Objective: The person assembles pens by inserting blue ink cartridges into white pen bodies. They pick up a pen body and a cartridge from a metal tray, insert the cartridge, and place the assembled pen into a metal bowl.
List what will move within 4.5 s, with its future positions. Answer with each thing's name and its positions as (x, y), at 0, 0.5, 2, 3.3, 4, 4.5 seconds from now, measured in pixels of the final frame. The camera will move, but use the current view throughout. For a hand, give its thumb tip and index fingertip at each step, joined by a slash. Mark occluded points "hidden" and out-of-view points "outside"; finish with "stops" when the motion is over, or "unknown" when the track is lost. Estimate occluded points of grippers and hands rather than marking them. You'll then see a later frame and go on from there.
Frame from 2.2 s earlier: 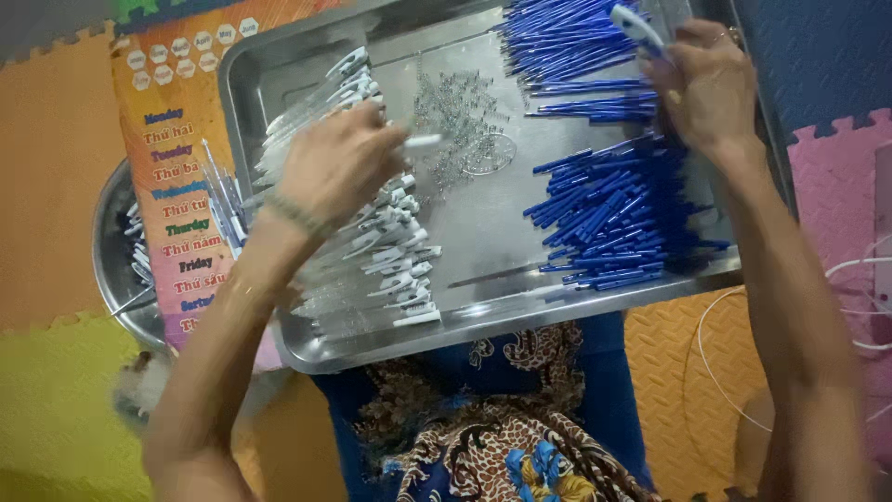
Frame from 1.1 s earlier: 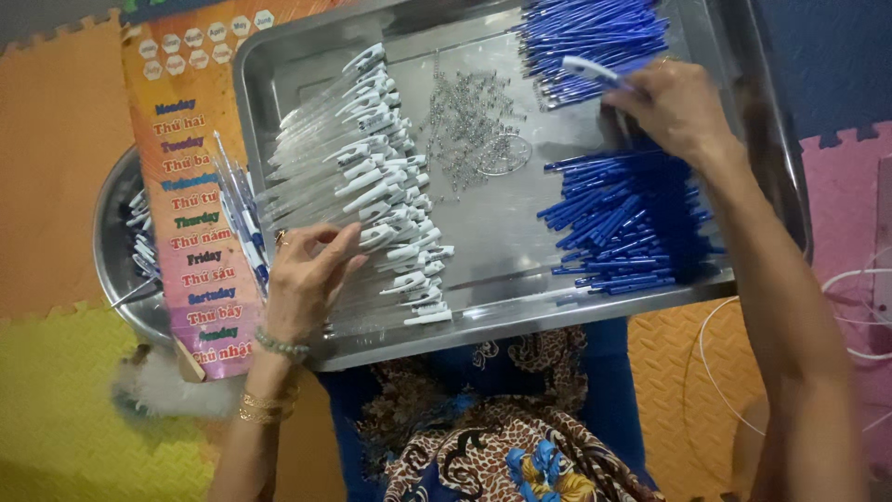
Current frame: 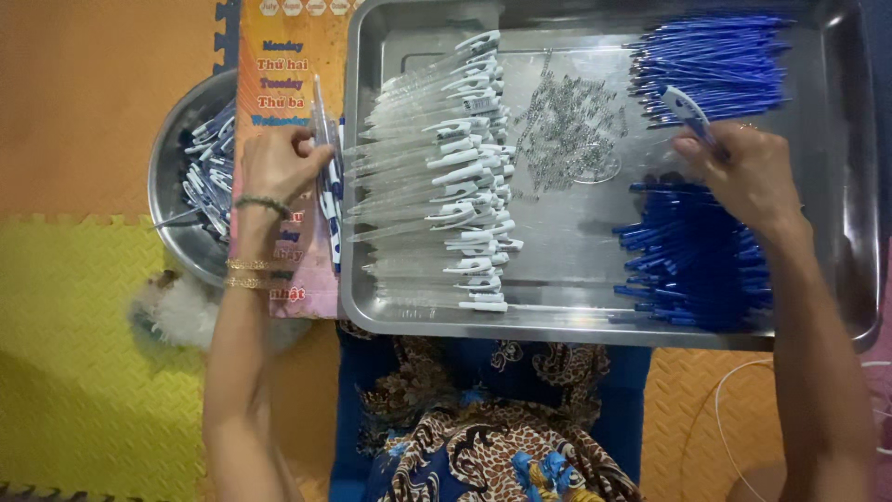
blue and white click pen: (700, 128) (698, 134) (675, 287) (650, 329) stops
clear pen body with white clip: (325, 167) (330, 159) (519, 285) (532, 288) (533, 290) (538, 278)
left hand: (324, 148)/(309, 167) (339, 153)/(333, 160) (517, 282)/(541, 260) (532, 270)/(562, 258) (536, 270)/(567, 263) (534, 276)/(554, 254)
right hand: (680, 144)/(685, 152) (675, 150)/(671, 153) (580, 274)/(589, 276) (563, 287)/(586, 292) (560, 287)/(584, 296) (556, 282)/(574, 297)

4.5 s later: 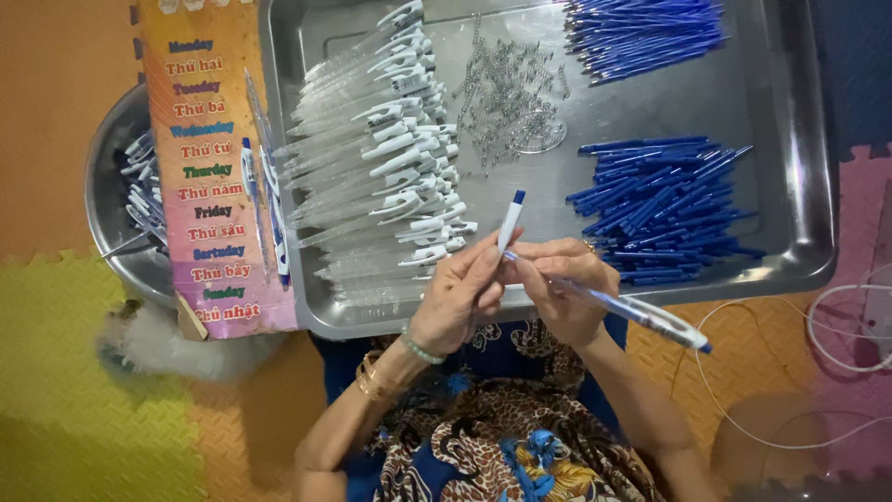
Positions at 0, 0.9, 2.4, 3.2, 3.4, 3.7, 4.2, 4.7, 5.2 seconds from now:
blue and white click pen: (608, 300) (571, 341) (681, 163) (686, 45) (711, 42) (761, 39) (764, 48) (771, 45) (773, 43)
clear pen body with white clip: (496, 258) (501, 253) (493, 257) (440, 162) (440, 141) (445, 135) (452, 125) (488, 82) (495, 34)
thin blue ink cartridge: hidden hidden (539, 218) (591, 86) (609, 82) (665, 62) (663, 67) stops
left hand: (493, 255)/(512, 230) (496, 244)/(512, 223) (504, 254)/(531, 241) (463, 159)/(470, 154) (458, 160)/(434, 159) (464, 127)/(455, 151) (462, 110)/(437, 132) (504, 75)/(495, 91) (508, 10)/(485, 51)
right hand: (513, 260)/(532, 273) (509, 272)/(509, 282) (658, 180)/(671, 155) (649, 48)/(639, 67) (677, 49)/(663, 61) (729, 15)/(705, 57) (730, 32)/(716, 50) (740, 36)/(718, 48) (741, 40)/(719, 50)

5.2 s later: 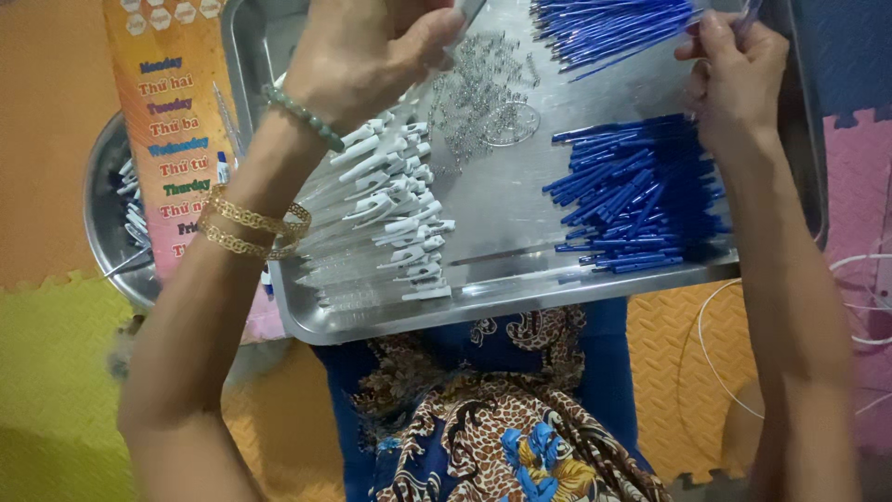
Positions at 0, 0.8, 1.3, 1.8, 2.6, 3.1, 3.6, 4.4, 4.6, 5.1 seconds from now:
blue and white click pen: (746, 17) (736, 18) (755, 20) (642, 42) (459, 78) (475, 125) (491, 123) (511, 177) (499, 237) (492, 257)
clear pen body with white clip: (446, 35) (326, 87) hidden hidden hidden hidden hidden hidden hidden hidden
clear pen body with white clip: (233, 216) (233, 216) (233, 216) (233, 216) (233, 216) (244, 213) (253, 211) (279, 241) (363, 269) (399, 272)
thin blue ink cartridge: (630, 53) (623, 60) (626, 71) stops
blue pen plunger: (222, 158) (222, 158) (222, 158) (222, 158) (222, 158) (229, 156) (236, 155) (254, 182) (355, 198) (397, 204)
left hand: (457, 9)/(438, 53) (338, 82)/(338, 71) (222, 90)/(230, 68) (375, 173)/(355, 106) (372, 174)/(351, 106) (256, 169)/(231, 127) (267, 198)/(240, 175) (270, 240)/(287, 206) (348, 251)/(377, 230) (389, 256)/(413, 236)
right hand: (712, 17)/(691, 28) (693, 23)/(679, 36) (705, 45)/(703, 71) (498, 159)/(475, 125) (438, 98)/(434, 117) (445, 156)/(436, 142) (473, 143)/(462, 130) (515, 158)/(474, 183) (420, 254)/(439, 242) (413, 265)/(430, 258)

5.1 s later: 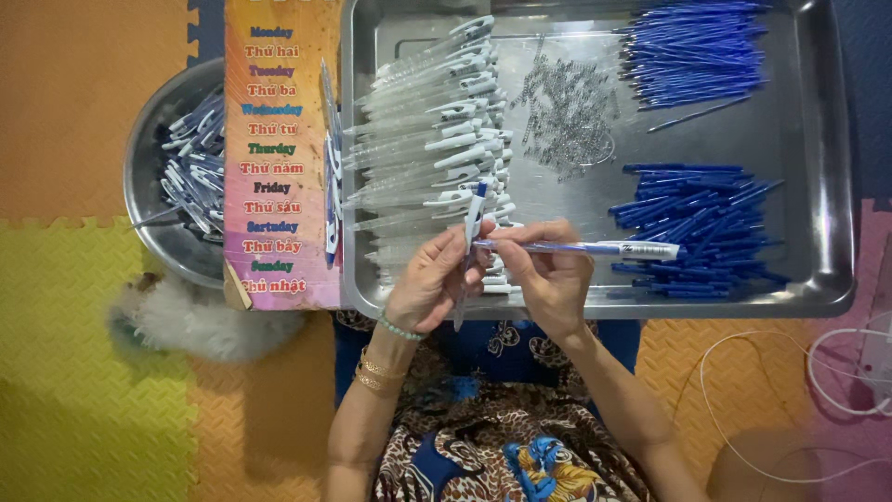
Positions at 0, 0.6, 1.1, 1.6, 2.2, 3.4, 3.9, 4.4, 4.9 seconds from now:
blue and white click pen: (578, 247) (551, 330) (591, 300) (611, 323) (614, 186) (616, 192) (668, 164) (696, 134) (767, 102)
clear pen body with white clip: (468, 254) (484, 245) (489, 251) (502, 255) (519, 278) (524, 226) (499, 183) (486, 141) (464, 132)
thin blue ink cartridge: hidden hidden hidden hidden hidden hidden (571, 192) (611, 159) (688, 122)
blue pen plunger: (481, 190) (496, 190) (513, 197) (525, 202) (565, 228) hidden hidden hidden hidden
left hand: (463, 237)/(486, 223) (482, 242)/(494, 220) (488, 242)/(506, 229) (498, 249)/(515, 236) (528, 262)/(548, 253) (536, 247)/(550, 219) (504, 193)/(510, 192) (489, 149)/(490, 162) (480, 143)/(478, 137)
right hand: (499, 244)/(515, 240) (492, 275)/(489, 282) (511, 260)/(530, 265) (541, 287)/(543, 281) (567, 200)/(570, 222) (575, 203)/(543, 216) (611, 185)/(598, 182) (645, 152)/(637, 150) (723, 118)/(711, 120)

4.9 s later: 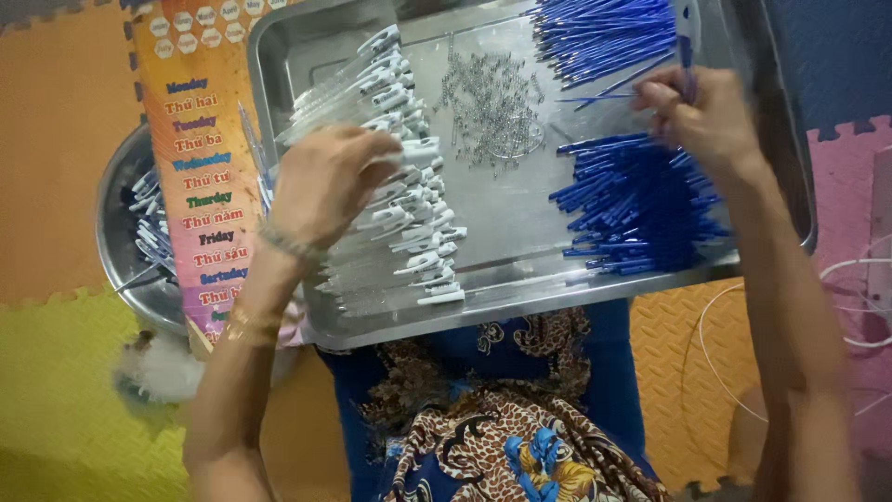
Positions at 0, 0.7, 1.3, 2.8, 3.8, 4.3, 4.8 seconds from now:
blue and white click pen: (686, 63) (631, 91) (631, 99) (486, 326) (560, 269) (550, 268) (553, 278)
clear pen body with white clip: (374, 158) (342, 71) hidden hidden hidden hidden hidden
clear pen body with white clip: (274, 241) (274, 241) (274, 241) (391, 329) (434, 276) (441, 276) (446, 273)
blue pen plunger: (285, 300) (285, 300) (285, 300) (353, 338) (442, 197) (450, 205) (449, 216)
left hand: (402, 162)/(399, 155) (349, 70)/(347, 58) (236, 209)/(229, 192) (362, 386)/(427, 310) (424, 258)/(459, 240) (431, 259)/(463, 243) (441, 272)/(454, 243)
right hand: (646, 87)/(635, 90) (623, 106)/(623, 83) (622, 112)/(612, 94) (460, 313)/(438, 299) (462, 273)/(472, 259) (450, 269)/(462, 257) (451, 275)/(464, 269)

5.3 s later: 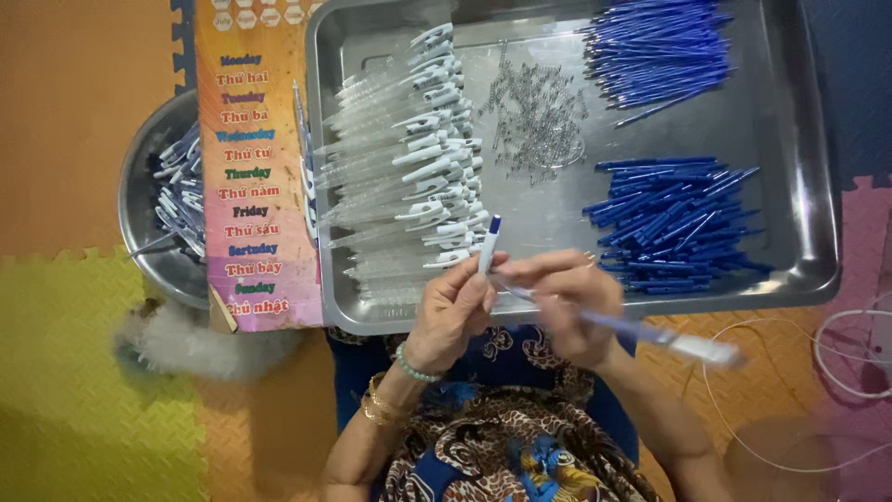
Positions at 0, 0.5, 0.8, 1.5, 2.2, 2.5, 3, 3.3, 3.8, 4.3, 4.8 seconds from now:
blue and white click pen: (620, 325) (606, 236) (632, 191) (759, 205) (574, 150) (607, 139) (698, 103) (678, 114) (760, 83) (752, 53) (780, 67)
clear pen body with white clip: (478, 279) (501, 302) (511, 307) (509, 292) (486, 181) (462, 164) (463, 157) (499, 154) (500, 133) (385, 63) hidden
thin blue ink cartridge: hidden hidden hidden hidden hidden (538, 165) (592, 149) (580, 158) (666, 104) (681, 93) (678, 120)
blue pen plunger: (495, 224) (541, 255) (561, 248) hidden hidden hidden hidden hidden hidden hidden hidden
left hand: (482, 273)/(500, 250) (510, 295)/(531, 272) (518, 297)/(540, 278) (520, 285)/(549, 280) (502, 179)/(497, 195) (482, 172)/(481, 174) (487, 163)/(488, 155) (523, 166)/(524, 149) (517, 132)/(507, 141) (406, 74)/(398, 59) (332, 48)/(335, 33)
right hand: (527, 290)/(525, 299) (539, 242)/(524, 248) (580, 210)/(571, 230) (729, 209)/(738, 208) (547, 156)/(522, 165) (567, 156)/(553, 158) (643, 135)/(634, 136) (623, 142)/(611, 142) (701, 96)/(696, 94) (712, 74)/(708, 67) (734, 93)/(729, 90)

